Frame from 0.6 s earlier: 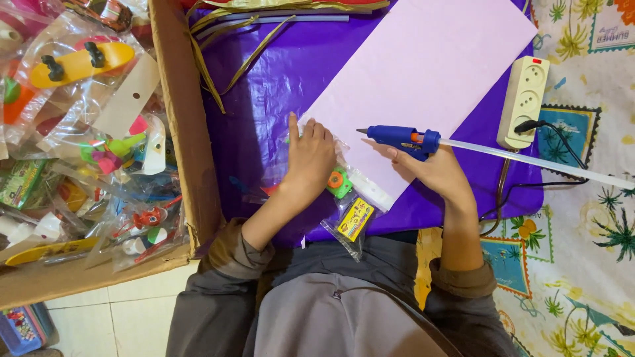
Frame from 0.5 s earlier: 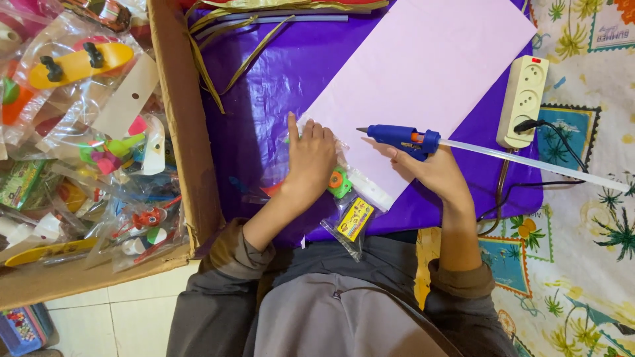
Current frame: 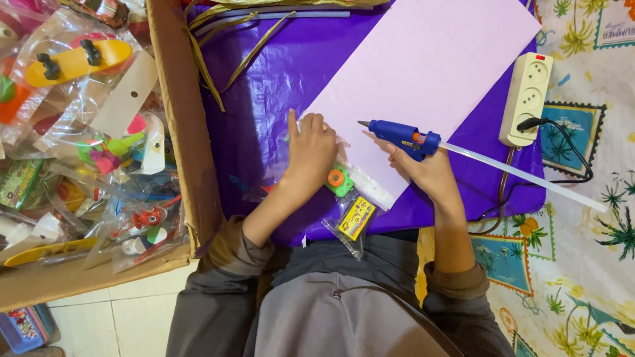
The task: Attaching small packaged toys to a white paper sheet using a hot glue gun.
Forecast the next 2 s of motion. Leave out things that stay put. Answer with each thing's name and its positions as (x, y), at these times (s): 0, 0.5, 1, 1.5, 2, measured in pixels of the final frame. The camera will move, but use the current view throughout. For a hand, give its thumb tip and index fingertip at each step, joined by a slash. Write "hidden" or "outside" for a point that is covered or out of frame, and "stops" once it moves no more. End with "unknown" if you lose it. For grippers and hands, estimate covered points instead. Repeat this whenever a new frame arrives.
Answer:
blue hot glue gun: (405, 137) (377, 152) (368, 148) stops
left hand: (332, 142)/(327, 136) (327, 129)/(325, 129) stops
right hand: (386, 149)/(389, 147) (365, 162)/(372, 162) (359, 159)/(368, 160) (357, 155)/(367, 158) (357, 157)/(369, 163)

